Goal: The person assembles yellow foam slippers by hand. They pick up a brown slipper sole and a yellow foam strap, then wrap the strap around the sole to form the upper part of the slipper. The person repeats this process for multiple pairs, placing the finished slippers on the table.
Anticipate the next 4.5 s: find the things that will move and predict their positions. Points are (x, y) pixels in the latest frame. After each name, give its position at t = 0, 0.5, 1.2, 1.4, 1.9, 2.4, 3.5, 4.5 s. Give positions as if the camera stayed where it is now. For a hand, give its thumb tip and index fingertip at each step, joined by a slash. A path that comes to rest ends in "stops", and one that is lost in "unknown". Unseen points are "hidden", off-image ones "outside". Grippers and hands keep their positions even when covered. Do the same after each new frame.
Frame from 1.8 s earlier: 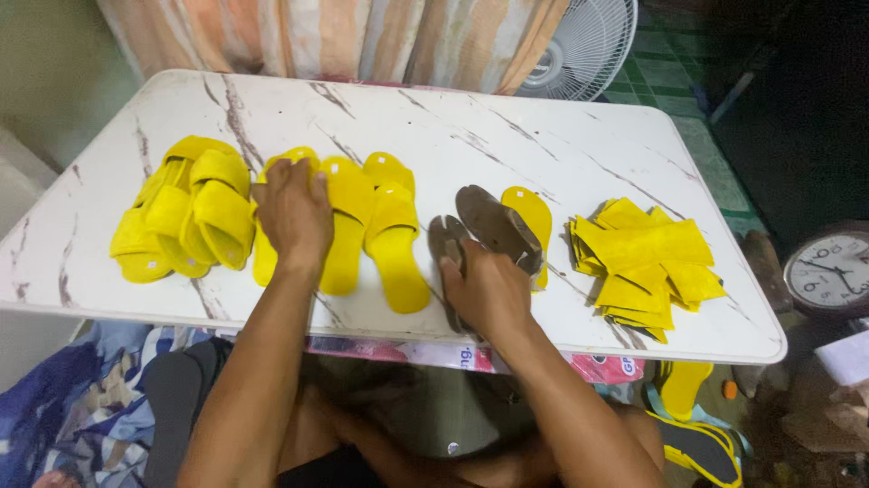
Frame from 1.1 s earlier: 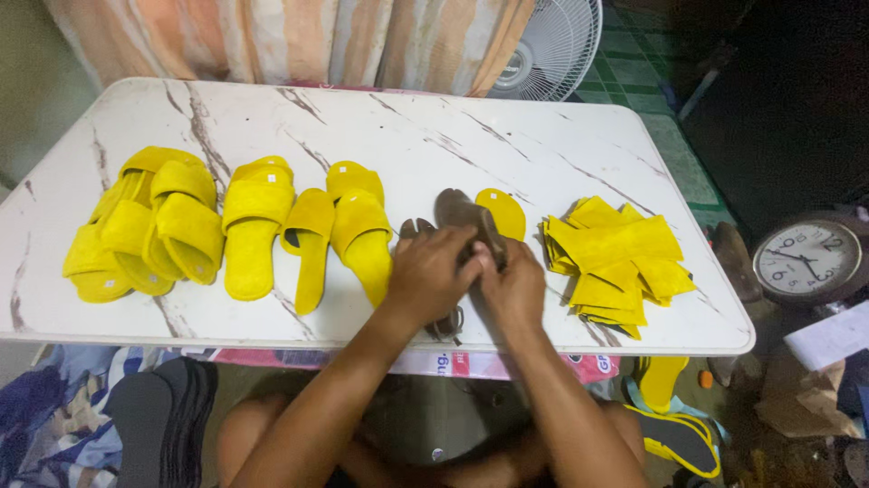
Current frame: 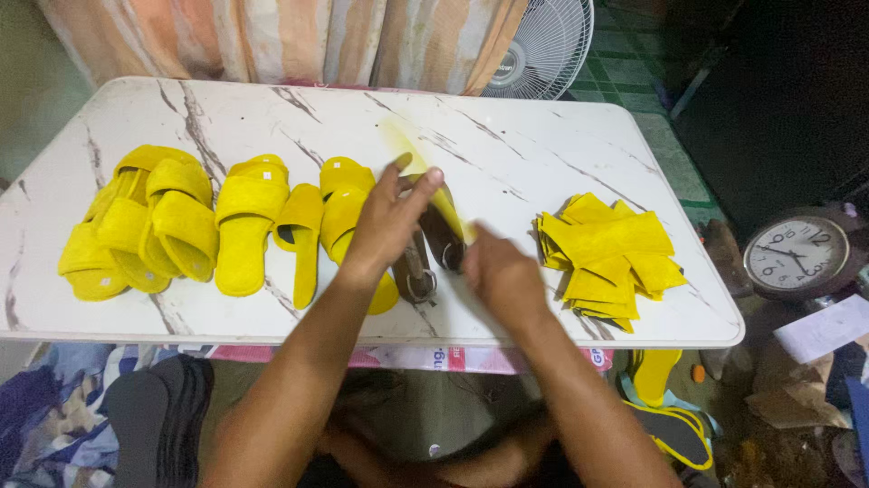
brown shoe last: (411, 258) (405, 247) (469, 232) (486, 245) (507, 247) (499, 246) (483, 245) (478, 249)
yellow slipper sole with black underside: (428, 183) (355, 204) (424, 216) (456, 226) (476, 234) stops
yellow foam strap: (610, 239) (610, 239) (610, 239) (610, 239) (610, 239) (610, 239) (605, 241) (491, 297)
left hand: (431, 176)/(409, 163) (349, 177)/(357, 157) (411, 191)/(417, 155) (447, 173)/(468, 162) (481, 216)/(492, 175) (478, 221)/(495, 179) (474, 220)/(490, 180) (465, 226)/(484, 199)
right hand: (470, 253)/(475, 226) (403, 262)/(419, 245) (479, 285)/(502, 236) (485, 296)/(514, 248) (483, 305)/(517, 262) (462, 311)/(508, 261) (614, 180)/(601, 172) (523, 270)/(526, 276)

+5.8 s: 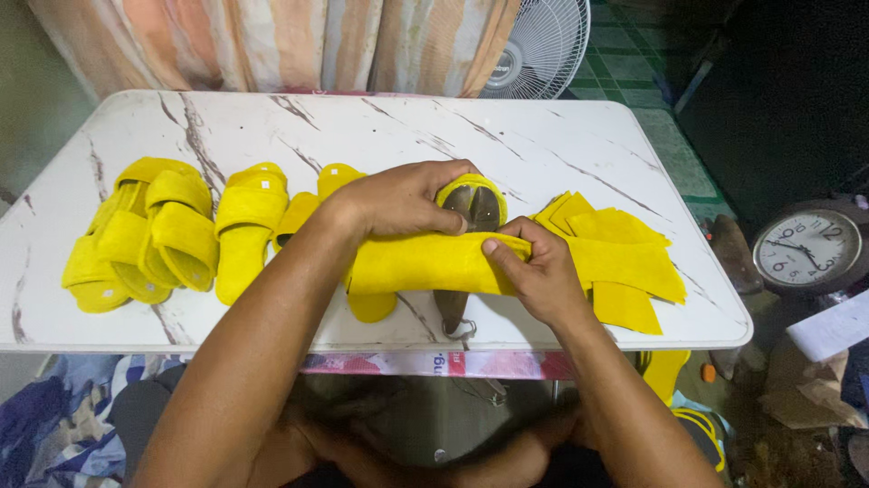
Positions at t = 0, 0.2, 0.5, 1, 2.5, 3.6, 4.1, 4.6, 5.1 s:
yellow foam strap: (440, 263) (436, 264) (434, 265) (438, 264) (461, 236) (463, 238) (468, 239) stops
right hand: (489, 245)/(490, 248) (486, 245)/(488, 249) (484, 244)/(486, 248) (487, 239)/(488, 244) (522, 223)/(522, 216) (521, 224)/(522, 219) (523, 223)/(523, 220) (530, 221)/(528, 218) (533, 215)/(528, 211)

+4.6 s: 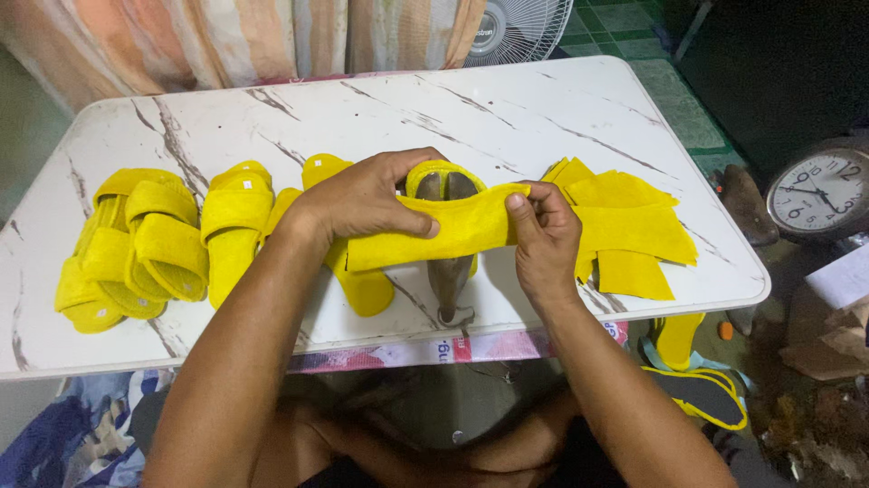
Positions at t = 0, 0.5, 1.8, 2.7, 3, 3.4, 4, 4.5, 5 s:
brown shoe last: (448, 244) (450, 244) (451, 241) (450, 238) (445, 236) (445, 235) (457, 232) (463, 229) (463, 238)
yellow slipper sole with black underside: (447, 225) (449, 225) (452, 223) (448, 219) (442, 215) (444, 214) (452, 212) (462, 210) (462, 216)
yellow foam strap: (437, 229) (439, 229) (441, 228) (438, 220) (434, 214) (438, 213) (442, 213) (453, 210) (451, 217)
left hand: (431, 231)/(457, 186) (436, 229)/(463, 181) (436, 225)/(461, 182) (430, 217)/(451, 177) (432, 211)/(448, 163) (441, 206)/(446, 164) (439, 209)/(463, 161) (450, 206)/(470, 149) (447, 212)/(471, 163)
right hand: (513, 197)/(512, 195) (516, 191)/(510, 187) (483, 183)/(462, 171) (493, 204)/(465, 203) (515, 210)/(499, 210) (429, 317)/(472, 242) (459, 297)/(487, 237) (458, 297)/(491, 232) (520, 215)/(540, 168)

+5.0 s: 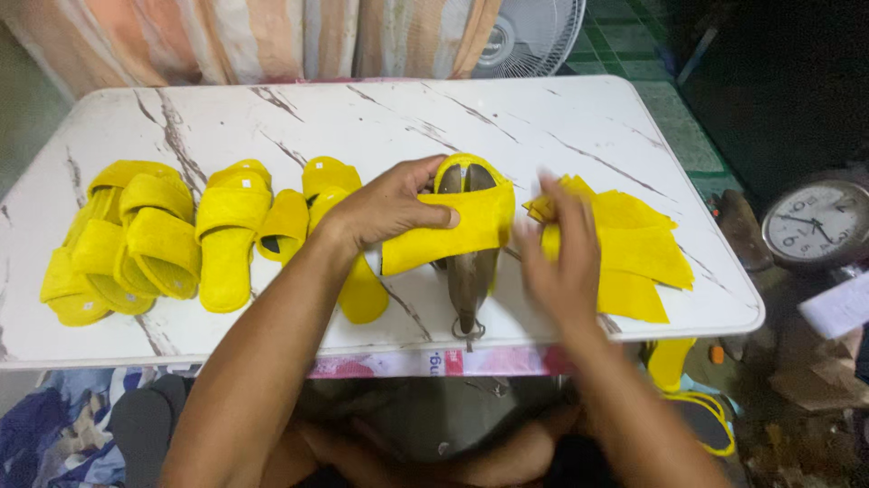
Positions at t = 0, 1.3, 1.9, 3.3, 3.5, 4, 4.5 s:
brown shoe last: (468, 248) (475, 272) (479, 255) (490, 268) (488, 274) (483, 281) (481, 294)
yellow slipper sole with black underside: (468, 226) (479, 252) (484, 235) (493, 244) (495, 249) (490, 255) (484, 264)
yellow foam strap: (458, 226) (468, 256) (476, 235) (496, 224) (501, 229) (502, 241) (501, 253)
left hand: (454, 221)/(480, 175) (460, 258)/(465, 214) (465, 235)/(472, 193) (467, 187)/(467, 190) (469, 189)/(467, 194) (473, 194)/(476, 195) (486, 202)/(494, 192)
right hand: (525, 228)/(547, 183) (493, 229)/(479, 195) (498, 207)/(484, 181) (533, 197)/(517, 176) (536, 202)/(523, 178) (534, 215)/(522, 188) (529, 224)/(517, 194)

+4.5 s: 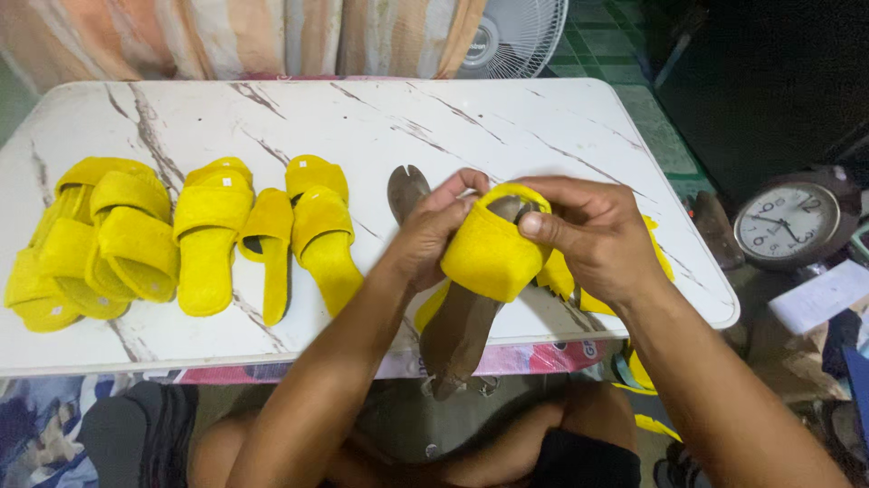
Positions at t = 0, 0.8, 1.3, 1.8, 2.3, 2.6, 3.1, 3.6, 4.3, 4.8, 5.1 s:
brown shoe last: (472, 296) (478, 291) (491, 301) (513, 274) hidden hidden hidden hidden (421, 273) (491, 236) (499, 235)
yellow slipper sole with black underside: (475, 264) (473, 260) (484, 272) (484, 254) (495, 266) (490, 278) (483, 268) (473, 247) (351, 174) (394, 224) (416, 225)
yellow foam strap: (493, 253) (503, 240) (512, 249) (496, 223) (493, 237) (487, 250) (482, 241) (473, 218) (345, 143) (395, 201) (420, 199)
left hand: (477, 202)/(484, 191) (446, 240)/(478, 248) (467, 252)/(501, 242) (474, 248)/(480, 222) (471, 244)/(473, 230) (477, 258)/(469, 236) (470, 241)/(471, 213) (476, 246)/(460, 195) (297, 163)/(385, 151) (332, 195)/(417, 174) (365, 194)/(436, 195)
right hand: (522, 224)/(509, 194) (544, 210)/(525, 183) (550, 221)/(531, 191) (564, 204)/(550, 158) (538, 226)/(509, 205) (510, 226)/(495, 206) (499, 209)/(486, 202) (527, 201)/(498, 176) (432, 309)/(443, 247) (489, 218)/(507, 195) (445, 254)/(456, 224)

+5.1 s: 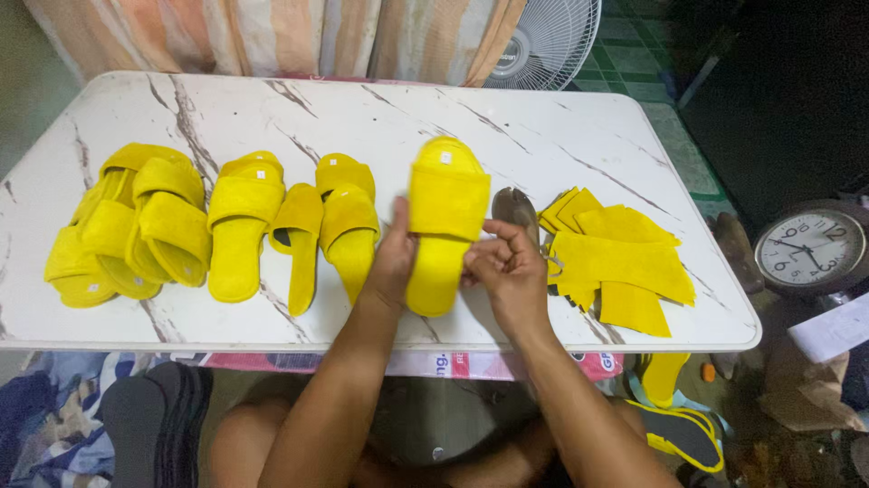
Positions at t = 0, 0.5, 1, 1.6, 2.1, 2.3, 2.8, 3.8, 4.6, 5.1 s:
yellow slipper sole with black underside: (443, 226) (467, 236) (452, 241) (457, 231) (502, 245) (488, 242) (442, 228) (429, 214) (408, 225) (413, 222)
yellow foam strap: (448, 202) (475, 215) (456, 215) (461, 202) (509, 221) (487, 212) (446, 206) (431, 195) (409, 210) (414, 207)
yellow foam slipper: (299, 244) (299, 244) (299, 244) (299, 244) (284, 213) (358, 207) (363, 222) (322, 228) stops
left hand: (396, 194)/(464, 199) (455, 255)/(445, 217) (445, 246)/(439, 227) (418, 262)/(408, 231) (292, 261)/(285, 240) (342, 260)/(342, 230) (358, 275)/(355, 241) (325, 276)/(328, 233) (338, 281)/(335, 236) (341, 280)/(339, 236)
right hand: (469, 257)/(481, 228) (475, 251)/(481, 231) (460, 267)/(467, 228) (471, 261)/(483, 221) (509, 251)/(486, 237) (513, 258)/(462, 241) (451, 253)/(417, 238) (411, 292)/(413, 254) (401, 306)/(403, 262) (406, 303)/(404, 264)

